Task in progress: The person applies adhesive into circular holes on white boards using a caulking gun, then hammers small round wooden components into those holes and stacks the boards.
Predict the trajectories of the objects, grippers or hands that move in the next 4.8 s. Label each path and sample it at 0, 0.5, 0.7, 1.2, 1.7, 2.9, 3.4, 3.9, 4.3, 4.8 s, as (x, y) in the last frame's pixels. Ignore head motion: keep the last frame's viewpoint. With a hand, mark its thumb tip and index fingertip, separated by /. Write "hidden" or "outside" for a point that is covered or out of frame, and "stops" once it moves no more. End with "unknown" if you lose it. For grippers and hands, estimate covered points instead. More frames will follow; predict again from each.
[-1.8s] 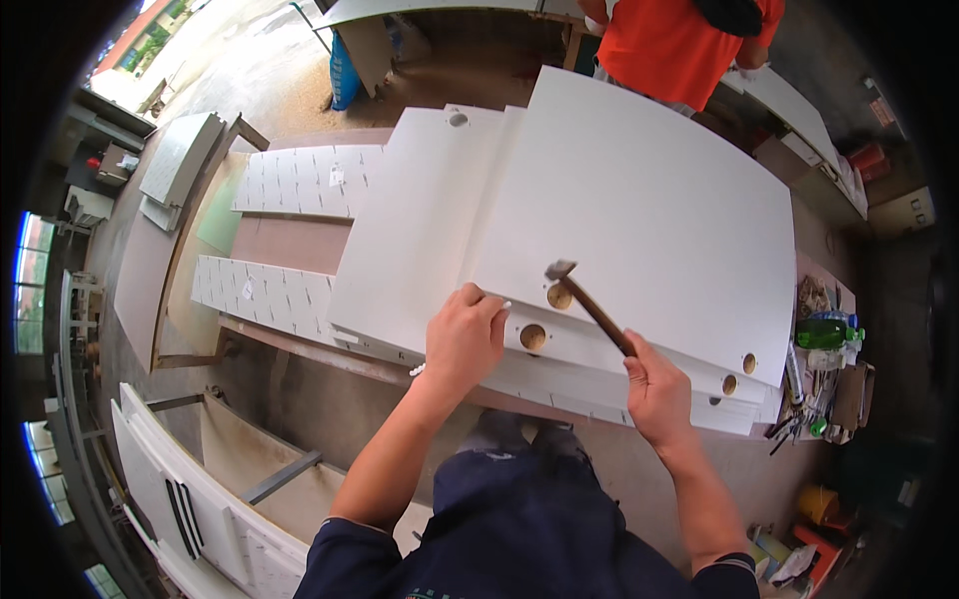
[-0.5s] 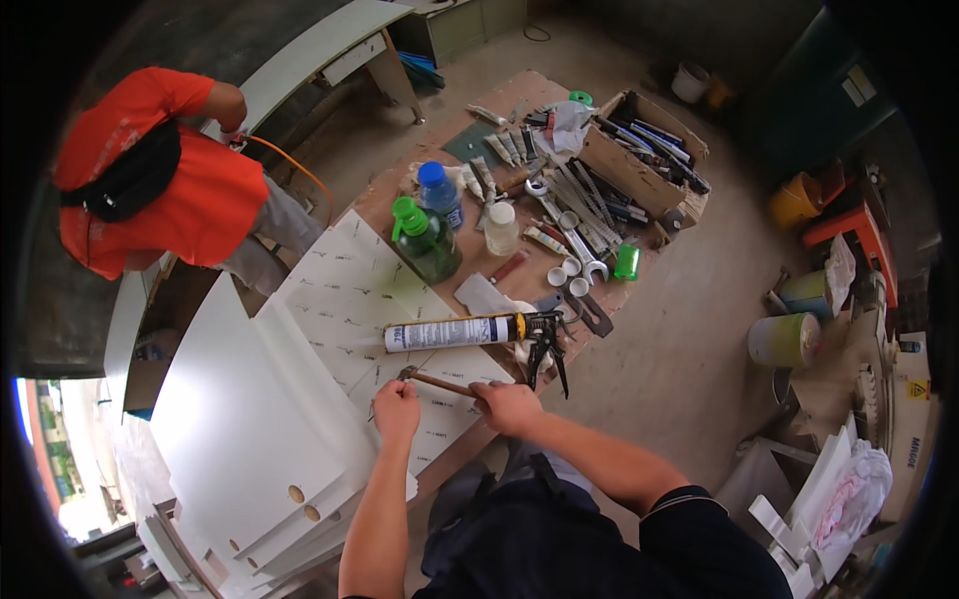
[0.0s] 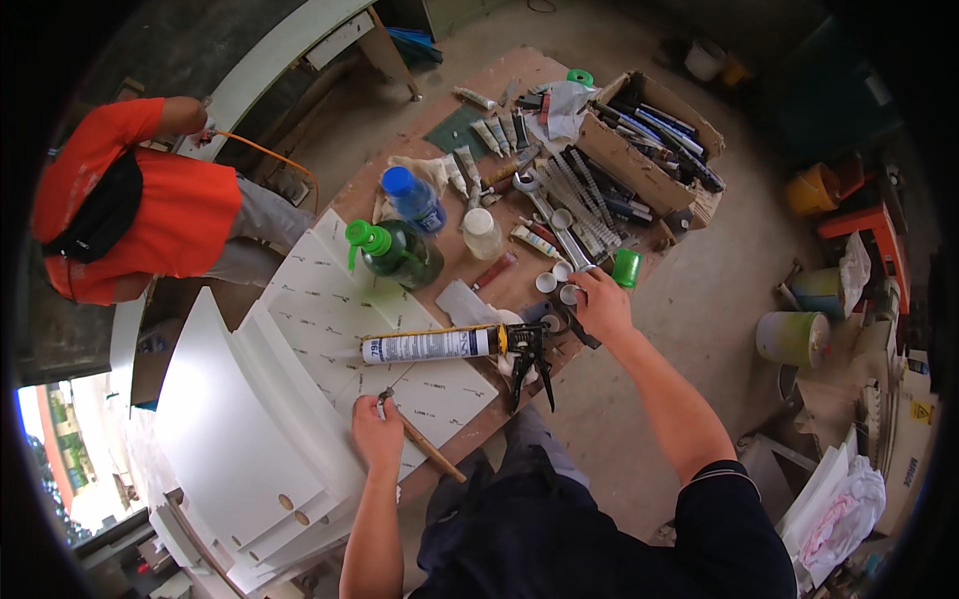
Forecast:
yellow caulking gun with adhesive tube: (442, 344) (451, 345) (445, 334) (315, 544) (242, 577) (256, 588) (278, 594) (345, 563) (331, 577) (354, 577)
strip of white plastic plugs: (379, 409) (383, 423) stops
left hand: (392, 400)/(381, 403) (437, 327)/(454, 349) (454, 316)/(467, 330) (313, 556)/(333, 521) (251, 548)/(229, 552) (270, 563)/(247, 565) (286, 576)/(266, 576) (360, 542)/(333, 543) (355, 547)/(321, 547) (377, 547)/(342, 545)
right hand: (579, 293)/(572, 281) (553, 375)/(555, 364) (570, 375)/(576, 348) (509, 552)/(484, 520) outside/(304, 589) outside outside outside outside/(472, 598) outside/(492, 593)

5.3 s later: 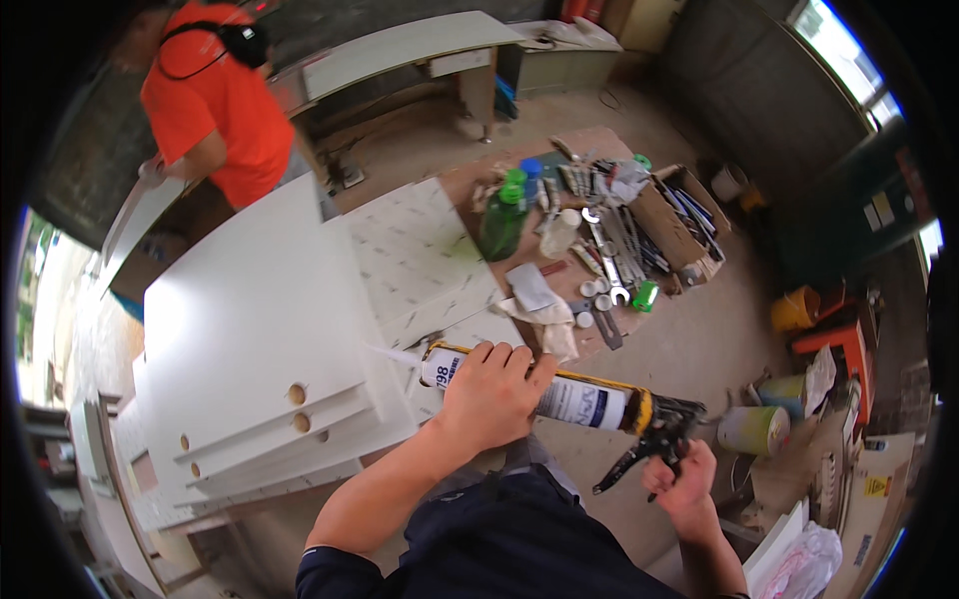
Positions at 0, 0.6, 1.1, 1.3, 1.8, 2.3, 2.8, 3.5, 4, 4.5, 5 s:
yellow caulking gun with adhesive tube: (551, 395) (498, 320) stops
round white plastic cup insert: hidden (598, 286) (616, 298) (620, 297) (633, 319) (529, 392) (326, 492) (304, 393) (311, 389) (293, 399) (293, 399)
round white plastic cup insert: hidden (579, 295) (581, 301) (582, 301) (582, 289) (509, 389) (342, 516) (310, 523) (307, 514) (208, 506) (185, 450)
round white plastic cup insert: hidden (574, 327) hidden hidden hidden hidden (342, 528) (314, 537) (311, 525) (217, 517) (215, 516)
left hand: (520, 399)/(537, 363) (475, 338)/(495, 310) (574, 335)/(582, 313) (574, 326)/(577, 312) (576, 306)/(576, 301) (517, 365)/(528, 368) (348, 512)/(360, 508) (324, 523)/(329, 518) (324, 514)/(329, 506) (234, 520)/(224, 510) (226, 510)/(220, 495)
right hand: (691, 428)/(654, 427) (599, 311)/(593, 300) (611, 315)/(607, 311) (618, 311)/(615, 301) (628, 339)/(624, 334) (547, 393)/(539, 393) (353, 486)/(357, 484) (331, 395)/(315, 390) (345, 409)/(324, 385) (231, 500)/(232, 495) (206, 446)/(201, 444)

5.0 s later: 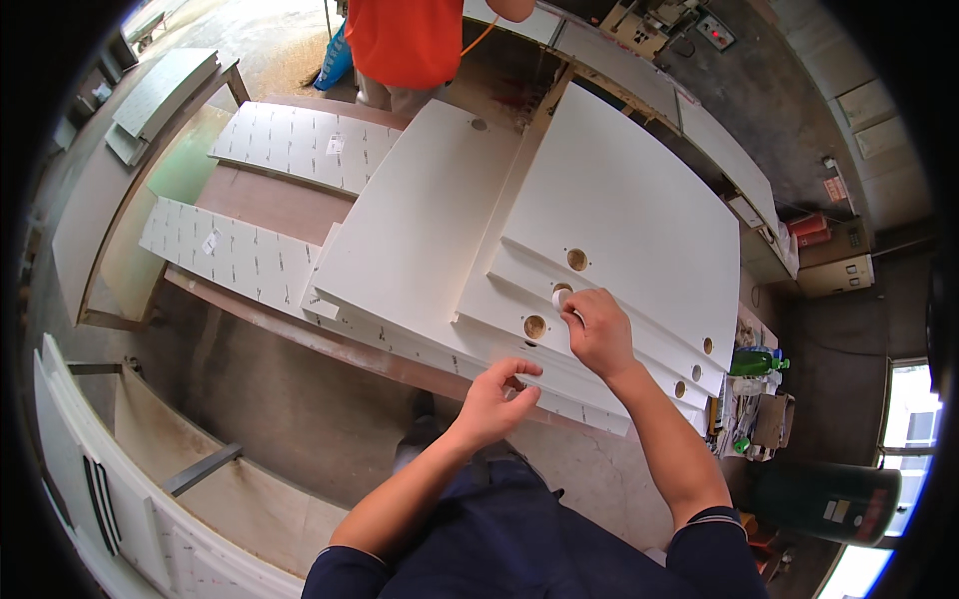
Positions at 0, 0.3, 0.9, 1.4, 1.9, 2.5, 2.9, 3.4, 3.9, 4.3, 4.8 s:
wooden-handled hammer: (686, 401) (686, 401) (686, 401) (686, 401) (686, 401) (686, 401) (686, 401) (686, 401) (686, 401) (660, 402) (667, 423)
strip of white plastic plugs: hidden hidden hidden hidden hidden hidden hidden hidden hidden (697, 395) (674, 392)
round white plastic cup insert: (511, 391) (480, 436) (504, 374) (533, 327) stops
round white plastic cup insert: hidden (470, 442) (494, 401) (470, 413) (489, 415) (686, 392) (675, 387) stops
left hand: (532, 394)/(534, 372) (485, 424)/(493, 412) (501, 362)/(510, 359) (468, 377)/(477, 372) (483, 382)/(495, 378) (600, 420)/(598, 381) (500, 367)/(508, 338) (490, 359)/(502, 331) (526, 362)/(542, 333) (685, 426)/(685, 419) (678, 404)/(673, 400)
right hand: (568, 315)/(568, 308) (574, 313)/(562, 297) (528, 382)/(525, 352) (540, 345)/(537, 338) (527, 377)/(525, 344) (670, 407)/(670, 401) (656, 416)/(663, 389) (652, 428)/(659, 392) (671, 429)/(684, 404) (655, 442)/(665, 428) (669, 445)/(670, 437)

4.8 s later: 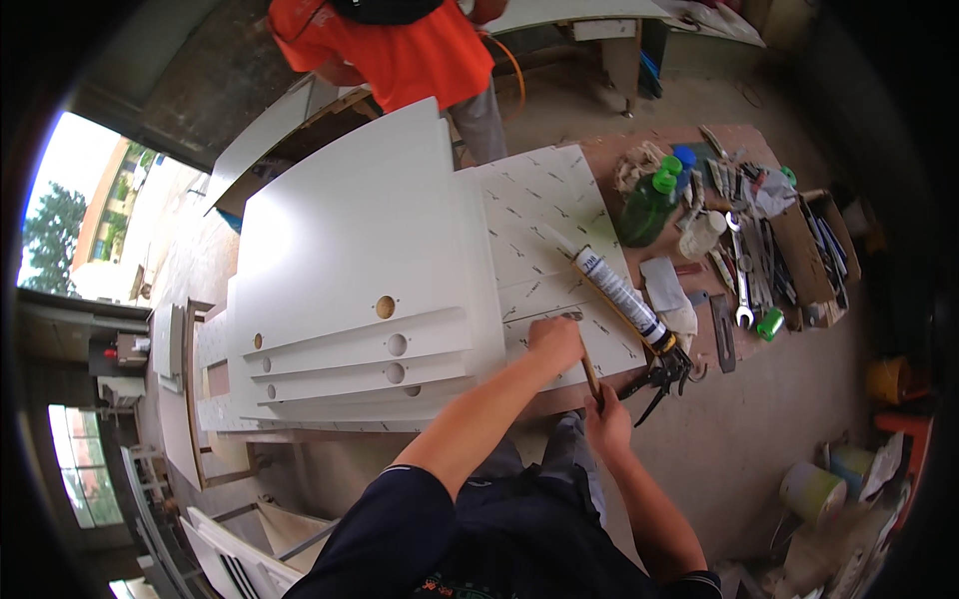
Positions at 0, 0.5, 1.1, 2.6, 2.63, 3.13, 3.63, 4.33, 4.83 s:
wooden-handled hammer: (589, 367) (534, 323) (460, 327) (434, 320) (435, 322) (430, 316) (418, 293) (353, 353) (301, 375)
strip of white plastic plugs: (551, 331) (375, 319) (377, 310) (366, 322) (365, 322) (344, 333) (273, 351) (271, 383) (280, 379)
left hand: (568, 342)/(566, 339) (402, 308)/(407, 310) (406, 305)/(410, 309) (390, 315)/(392, 314) (390, 315)/(392, 314) (365, 320)/(367, 320) (281, 348)/(279, 347) (283, 372)/(284, 371) (290, 370)/(291, 370)
right hand: (589, 401)/(597, 385) (551, 376)/(549, 376) (487, 370)/(491, 362) (459, 361)/(464, 345) (459, 362)/(464, 346) (454, 360)/(458, 341) (432, 338)/(441, 320) (362, 391)/(378, 390) (314, 405)/(322, 400)

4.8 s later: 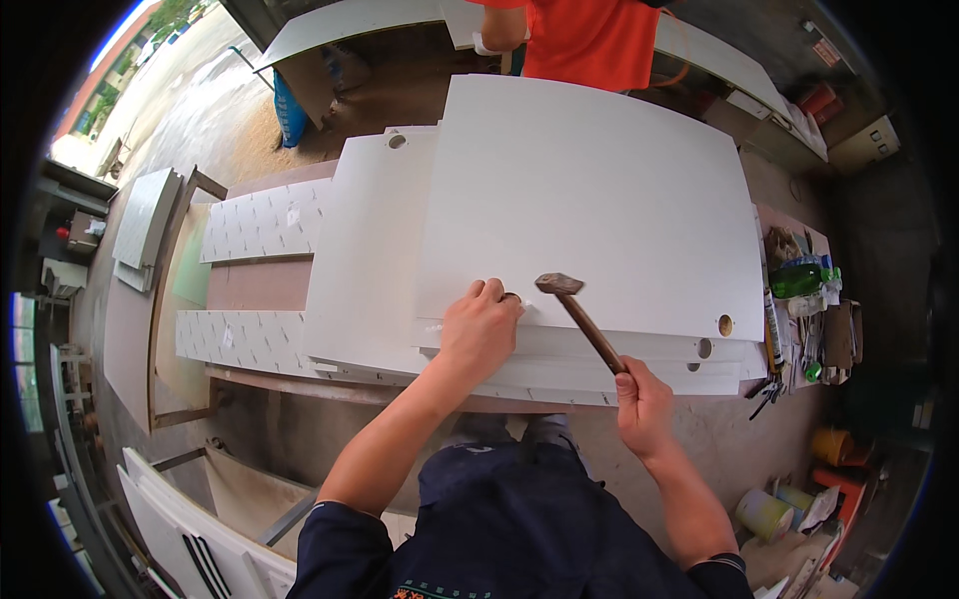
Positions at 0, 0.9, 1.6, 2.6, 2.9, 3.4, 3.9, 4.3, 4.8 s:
wooden-handled hammer: (589, 328) (585, 320) (557, 310) (585, 335) (576, 332) (573, 334) (578, 333) (561, 320) (551, 314)
strip of white plastic plugs: (478, 319) (479, 312) (541, 355) (512, 313) (508, 312) (511, 311) (478, 307) stops
left hand: (512, 311)/(512, 311) (512, 314)/(508, 312) (501, 273)/(510, 279) (509, 317)/(510, 314) (514, 311)/(514, 310) (512, 318)/(507, 318) (480, 310)/(475, 315) stops
right hand: (620, 373)/(616, 366) (608, 369)/(604, 367) (539, 378)/(545, 383) (615, 378)/(610, 364) (609, 374)/(604, 359) (609, 376)/(604, 354) (614, 370)/(610, 351) (596, 364)/(591, 340) (598, 356)/(592, 327)

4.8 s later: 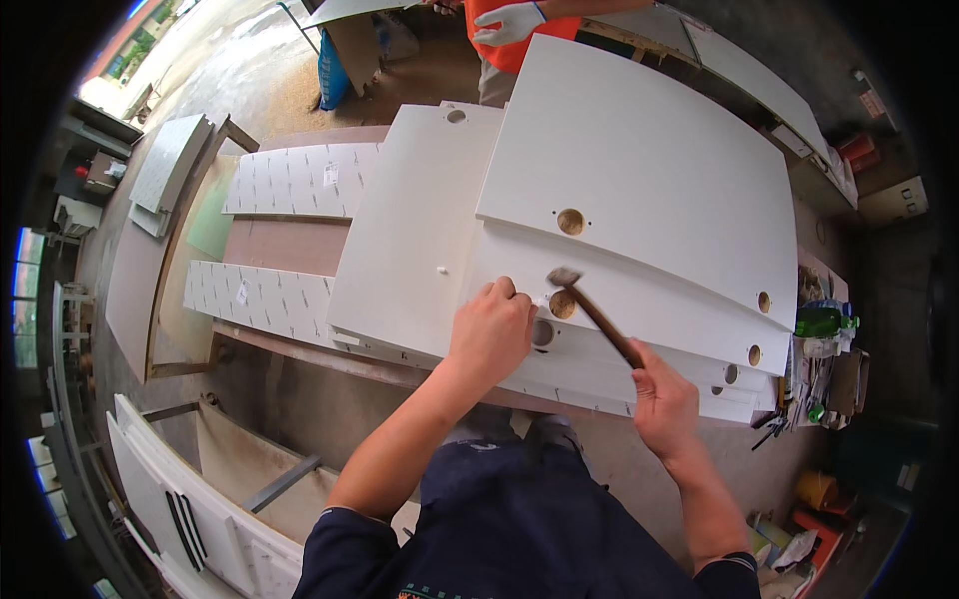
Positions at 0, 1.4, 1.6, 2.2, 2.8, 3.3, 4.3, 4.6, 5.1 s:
wooden-handled hammer: (599, 319) (648, 255) (634, 269) (636, 257) (634, 252) (631, 243) (726, 317) (770, 345) (782, 333)
strip of white plastic plugs: (527, 305) (567, 234) (568, 232) (538, 225) (540, 233) (541, 231) (670, 277) (745, 297) (739, 300)
left hand: (528, 307)/(522, 312) (567, 241)/(568, 241) (569, 242)/(569, 243) (537, 240)/(537, 241) (537, 232)/(536, 234) (540, 234)/(535, 241) (671, 281)/(673, 276) (746, 300)/(744, 302) (740, 303)/(739, 305)
right hand: (639, 369)/(638, 339) (670, 314)/(666, 295) (670, 320)/(668, 299) (671, 306)/(669, 285) (667, 302)/(663, 280) (649, 296)/(647, 273) (735, 365)/(735, 350) (773, 388)/(773, 376) (787, 376)/(789, 361)

